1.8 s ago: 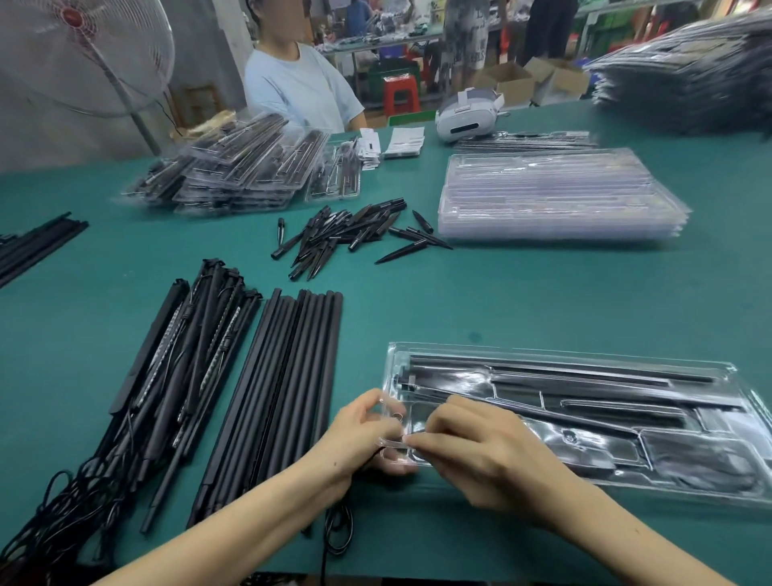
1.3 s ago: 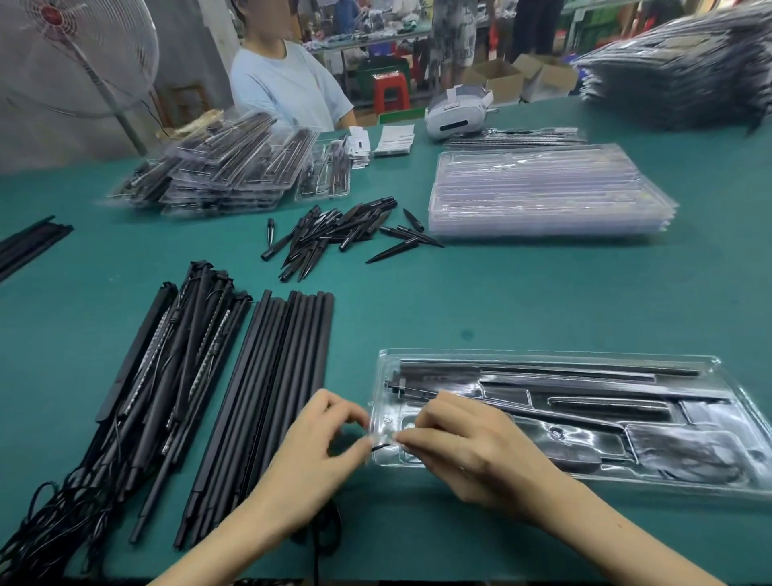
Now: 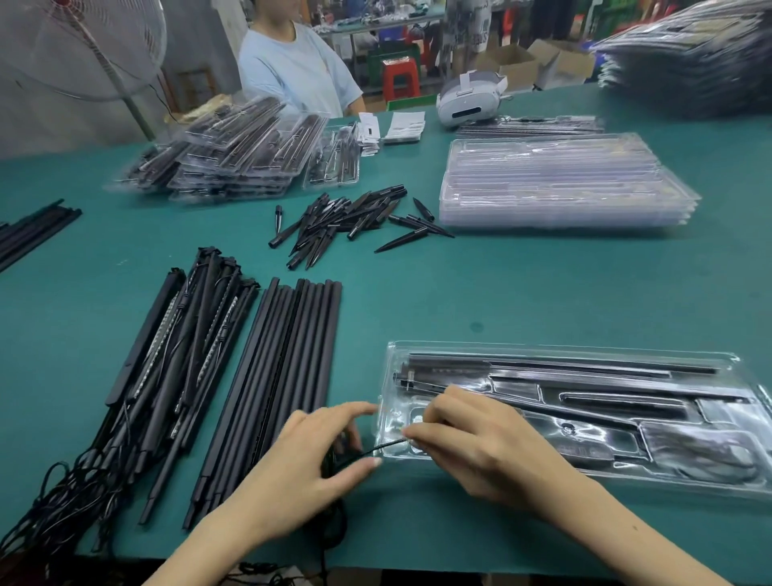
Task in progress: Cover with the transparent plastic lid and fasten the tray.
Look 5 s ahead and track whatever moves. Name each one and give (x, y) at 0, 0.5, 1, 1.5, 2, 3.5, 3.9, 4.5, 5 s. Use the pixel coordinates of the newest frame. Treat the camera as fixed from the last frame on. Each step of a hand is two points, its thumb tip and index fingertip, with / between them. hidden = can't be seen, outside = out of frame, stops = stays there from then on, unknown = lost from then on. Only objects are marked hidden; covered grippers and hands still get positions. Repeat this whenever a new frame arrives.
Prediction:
filled clear plastic tray with black parts and cord: (577, 413) (577, 417) (581, 415) (581, 419) (581, 420) (567, 419) (538, 404) (516, 443) (517, 455)
left hand: (381, 464)/(384, 418) (319, 465)/(329, 471) (414, 393)/(408, 422) (406, 457)/(407, 426) (407, 447)/(410, 423) (407, 436)/(371, 407) (379, 393)/(337, 365) (392, 400)/(383, 400) (383, 409)/(376, 401)
right hand: (417, 426)/(411, 425) (431, 448)/(427, 444) (431, 463)/(428, 457) (432, 477)/(427, 472) (407, 465)/(389, 389) unknown

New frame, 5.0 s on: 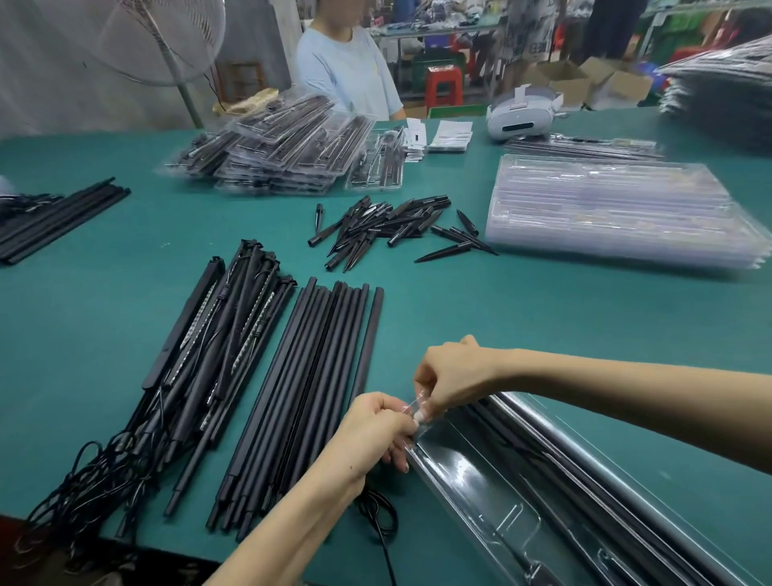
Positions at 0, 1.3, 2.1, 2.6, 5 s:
left hand: (418, 431)/(411, 420) (411, 434)/(396, 401) (415, 437)/(396, 399) (415, 432)/(420, 407) unknown
right hand: (413, 413)/(425, 407) (408, 433)/(421, 434) (411, 431)/(413, 429) (412, 416)/(431, 406) unknown

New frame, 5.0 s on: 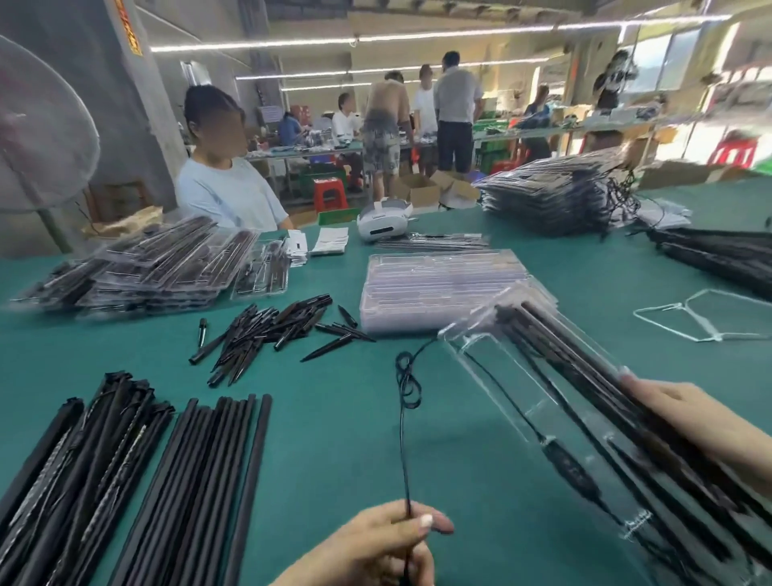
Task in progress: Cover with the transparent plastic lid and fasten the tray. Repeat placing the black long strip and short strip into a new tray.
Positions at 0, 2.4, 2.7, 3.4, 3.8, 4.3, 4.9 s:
open clear plastic clamshell tray: (452, 284) (452, 284) (452, 284) (446, 286) (480, 393) (475, 419) (479, 423)
long black rod: (249, 483) (249, 483) (249, 483) (249, 483) (249, 483) (266, 444) (300, 442)

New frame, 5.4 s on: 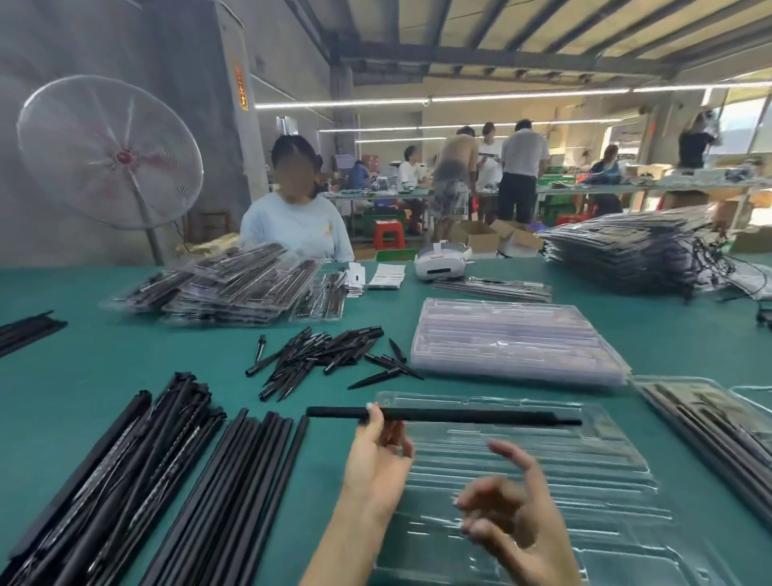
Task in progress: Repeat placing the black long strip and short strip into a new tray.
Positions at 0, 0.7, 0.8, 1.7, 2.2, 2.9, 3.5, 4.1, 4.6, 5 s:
long black rod: (444, 416) (495, 457) (492, 464) (496, 475) (498, 477) (478, 476) (484, 479) stops
short black pointed spike: (375, 378) (375, 378) (375, 378) (375, 378) (375, 378) (375, 378) (384, 374) (514, 417) (556, 533) (561, 535)
left hand: (383, 405)/(387, 409) (417, 440)/(415, 437) (409, 451)/(409, 452) (378, 466)/(377, 458) (381, 462)/(387, 453) (368, 454)/(357, 444) (393, 381)/(393, 379) (516, 431)/(522, 401) (562, 530)/(562, 493) (560, 536)/(555, 482)
right hand: (463, 537)/(469, 444) (595, 474)/(591, 476) (594, 471)/(580, 481) (626, 505)/(626, 498) (638, 503)/(632, 490) (606, 466)/(612, 495) (618, 500)/(620, 497) (621, 492)/(623, 492) (616, 487)/(617, 488) (622, 504)/(619, 498)

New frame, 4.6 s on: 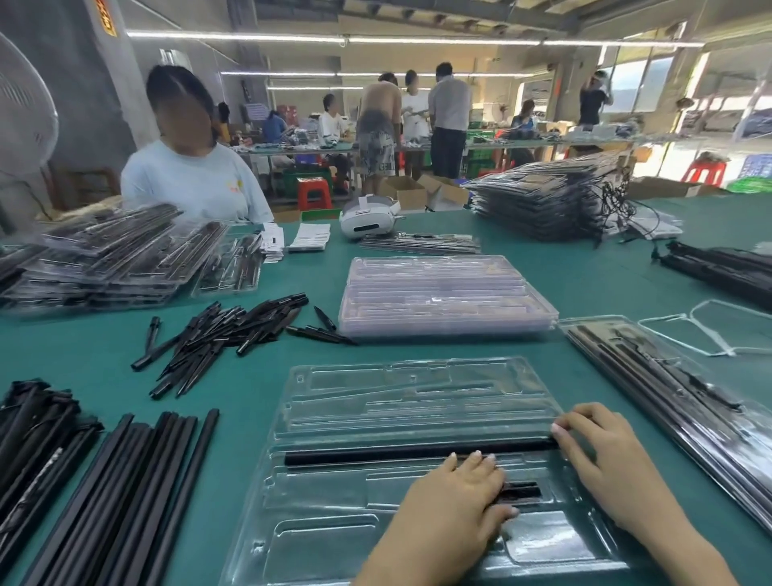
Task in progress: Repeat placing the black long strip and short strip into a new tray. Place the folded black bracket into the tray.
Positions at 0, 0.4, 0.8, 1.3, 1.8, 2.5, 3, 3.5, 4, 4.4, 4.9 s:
short black pointed spike: (501, 492) (509, 492) (503, 487) (496, 481) (490, 475) stops
left hand: (508, 491)/(505, 451) (506, 498)/(498, 441) (527, 526)/(532, 458) (524, 524)/(532, 460) (398, 402)/(409, 378) (24, 443)/outside (21, 420)/outside outside outside/(28, 432) outside outside
right hand: (555, 435)/(554, 435) (559, 449)/(556, 444) (563, 455)/(557, 446) (563, 452)/(556, 445) (562, 452)/(555, 445) (552, 445)/(553, 445) (552, 448)/(542, 434) (562, 423)/(553, 415) (93, 493)/(107, 443) outside outside

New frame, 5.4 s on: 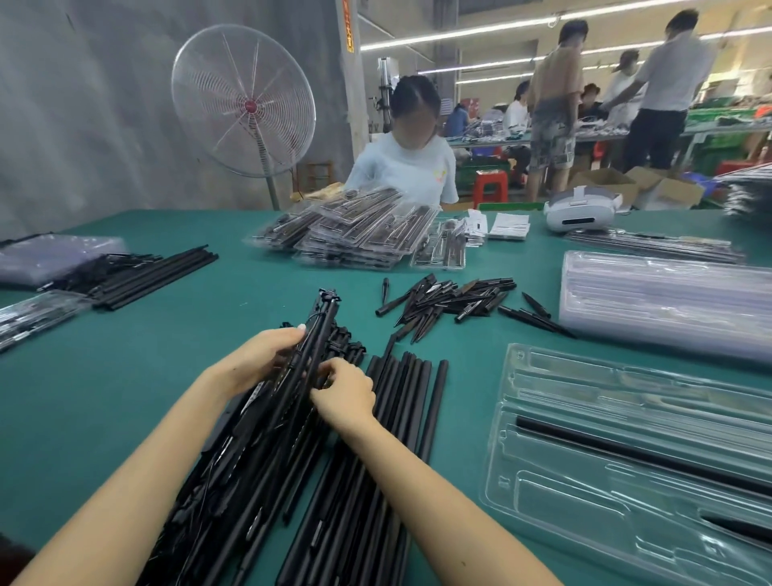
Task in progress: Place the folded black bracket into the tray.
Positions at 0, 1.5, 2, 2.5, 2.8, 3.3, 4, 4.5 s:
folded black bracket bunch with cords: (287, 399) (268, 413) (176, 332) (200, 348) (227, 357) (233, 377) (244, 411) (210, 534)
left hand: (306, 328)/(317, 352) (306, 336)/(307, 346) (121, 224)/(158, 241) (201, 198)/(204, 229) (238, 212)/(234, 235) unknown
right hand: (312, 385)/(314, 370) (318, 366)/(333, 372) (314, 389)/(318, 383) (233, 417)/(195, 382) (221, 557)/(216, 461) (245, 477)/(235, 459) (205, 406)/(191, 404) (177, 502)/(171, 536)

